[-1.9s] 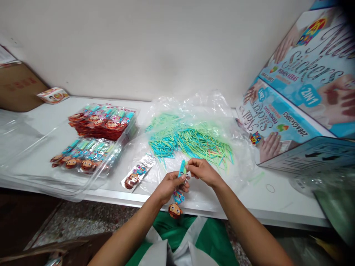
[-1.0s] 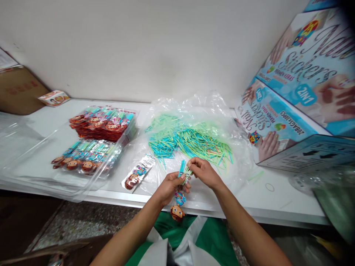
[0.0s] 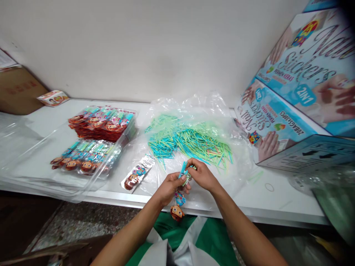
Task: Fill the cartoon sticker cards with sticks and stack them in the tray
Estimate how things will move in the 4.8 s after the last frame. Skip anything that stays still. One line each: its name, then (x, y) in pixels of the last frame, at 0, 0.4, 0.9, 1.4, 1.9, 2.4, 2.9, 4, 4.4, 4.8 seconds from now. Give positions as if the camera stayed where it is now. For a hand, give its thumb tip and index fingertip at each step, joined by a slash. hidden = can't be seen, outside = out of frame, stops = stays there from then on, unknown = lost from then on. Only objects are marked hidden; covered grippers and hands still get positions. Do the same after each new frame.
cartoon sticker card: (180, 197) (180, 197) (179, 198) (180, 196) (174, 180) (167, 176) (51, 153) (66, 154) stops
cartoon sticker card: (138, 173) (138, 173) (138, 173) (138, 173) (138, 173) (138, 173) (138, 173) (138, 173) (138, 172) (162, 178)
bunch of blue sticks: (183, 169) (183, 170) (183, 171) (182, 170) (175, 170) (169, 169) (55, 140) hidden hidden hidden
left hand: (186, 177)/(189, 182) (187, 177)/(189, 183) (187, 178)/(190, 183) (185, 177)/(189, 180) (179, 175)/(180, 167) (169, 175)/(170, 172) (61, 144)/(49, 138) (141, 166)/(137, 162) (139, 162)/(136, 162) (160, 169)/(157, 170)
right hand: (190, 169)/(186, 169) (187, 168)/(184, 167) (187, 167)/(185, 167) (187, 167)/(187, 168) (184, 169)/(184, 171) (183, 167)/(183, 168) (183, 167)/(183, 167) (180, 172)/(180, 175) (184, 174)/(183, 177) (174, 175)/(174, 174)

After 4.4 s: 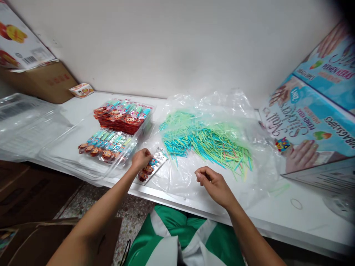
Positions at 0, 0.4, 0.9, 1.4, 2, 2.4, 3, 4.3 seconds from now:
cartoon sticker card: (152, 166) (177, 176) (187, 179) (183, 179) (183, 178) (182, 179) (184, 180) (192, 184)
bunch of green and blue sticks: hidden hidden hidden hidden (204, 152) (211, 153) (219, 160) (215, 168)
left hand: (153, 157)/(150, 156) (174, 166)/(171, 167) (193, 169)/(193, 170) (188, 168)/(188, 170) (187, 169)/(187, 170) (187, 169)/(187, 170) (188, 169)/(187, 170) (197, 171)/(197, 172)
right hand: (200, 175)/(198, 177) (188, 174)/(188, 173) (205, 173)/(204, 177) (198, 149)/(201, 149) (204, 157)/(206, 155) (209, 157)/(211, 159) (215, 162)/(210, 164) (212, 168)/(210, 166)

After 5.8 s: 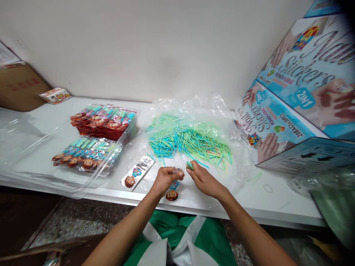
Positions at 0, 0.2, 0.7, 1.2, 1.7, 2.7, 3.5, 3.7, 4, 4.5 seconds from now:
cartoon sticker card: (174, 185) (173, 183) (175, 174) (185, 178) (176, 192) (180, 192) (181, 194) stops
bunch of green and blue sticks: (190, 166) (189, 165) (184, 172) (187, 176) (182, 167) (182, 168) (184, 168) stops
left hand: (184, 174)/(183, 175) (184, 174)/(182, 176) (182, 174)/(181, 178) (185, 180)/(185, 180) (185, 173)/(186, 180) (186, 172)/(188, 179) (188, 174)/(190, 180) (188, 174)/(190, 180) stops
right hand: (189, 170)/(189, 172) (189, 171)/(186, 167) (188, 179)/(185, 176) (189, 181)/(180, 162) (186, 159)/(183, 158) (188, 167)/(188, 169) (190, 167)/(188, 165) (189, 167)/(187, 164) (189, 168)/(187, 167) (188, 167)/(187, 168)

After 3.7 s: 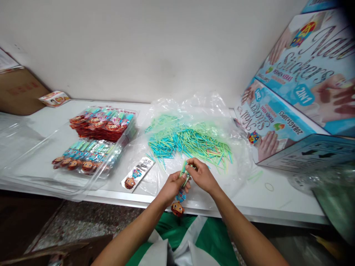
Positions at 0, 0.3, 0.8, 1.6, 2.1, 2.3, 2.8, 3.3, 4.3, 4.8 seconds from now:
cartoon sticker card: (180, 195) (181, 196) (181, 197) (179, 195) (176, 184) (175, 180) (174, 176) (171, 175) (99, 157) (102, 158)
bunch of green and blue sticks: (184, 169) (183, 170) (184, 171) (185, 174) (179, 164) (177, 162) (175, 170) (169, 174) hidden hidden
left hand: (187, 174)/(190, 180) (187, 175)/(189, 182) (188, 176)/(190, 183) (187, 176)/(190, 183) (180, 169)/(184, 173) (178, 167)/(181, 172) (179, 175)/(179, 161) (179, 178)/(180, 175) (109, 154)/(106, 143) (130, 152)/(129, 148)
right hand: (188, 167)/(186, 165) (188, 168)/(187, 167) (188, 168)/(187, 169) (187, 165)/(184, 168) (194, 159)/(193, 160) (184, 169)/(183, 172) (185, 167)/(182, 169) (178, 170)/(173, 168) (186, 164)/(185, 162) (187, 162)/(182, 159)

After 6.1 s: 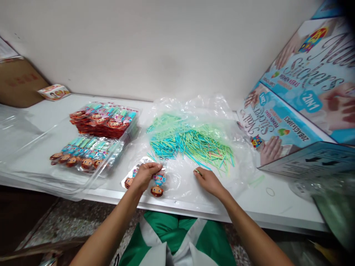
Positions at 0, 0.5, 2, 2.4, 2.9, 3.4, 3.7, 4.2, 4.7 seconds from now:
cartoon sticker card: (159, 179) (180, 190) (174, 187) (174, 187) (174, 187) (176, 187) (177, 188) (178, 189) (179, 191)
bunch of green and blue sticks: hidden hidden (210, 152) (209, 155) (215, 160) (207, 169) (208, 171) (202, 177) (213, 164)
left hand: (163, 166)/(161, 167) (185, 177)/(186, 178) (179, 174)/(178, 175) (179, 174)/(178, 175) (178, 173)/(177, 174) (180, 174)/(179, 175) (181, 175)/(180, 175) (182, 177)/(181, 176) (183, 177)/(183, 177)
right hand: (196, 172)/(196, 177) (189, 172)/(189, 177) (206, 149)/(210, 152) (207, 148)/(205, 151) (211, 160)/(209, 159) (205, 169)/(203, 170) (204, 171)/(201, 171) (201, 179)/(203, 179) (210, 164)/(209, 163)

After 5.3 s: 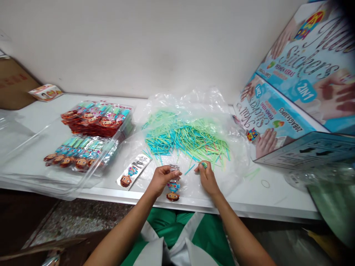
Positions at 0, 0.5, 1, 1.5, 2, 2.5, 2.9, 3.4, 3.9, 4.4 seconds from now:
cartoon sticker card: (174, 185) (173, 181) (178, 177) (185, 179) (181, 192) (178, 188) (178, 191) (178, 191) stops
bunch of green and blue sticks: (204, 166) (189, 169) (185, 175) (187, 177) (184, 177) (179, 166) (180, 167) (180, 168) stops
left hand: (179, 173)/(179, 173) (181, 174)/(176, 179) (180, 176)/(180, 177) (185, 181)/(183, 180) (193, 181)/(190, 184) (185, 175)/(186, 175) (184, 174)/(186, 176) (185, 174)/(186, 178) (185, 176)/(188, 181) (185, 176)/(188, 181)
right hand: (201, 166)/(199, 165) (190, 175)/(183, 161) (190, 181)/(182, 163) (195, 179)/(180, 159) (178, 164)/(175, 160) (185, 164)/(184, 166) (185, 166)/(185, 168) (187, 167)/(185, 168) (186, 167)/(184, 167) (189, 169)/(184, 169)

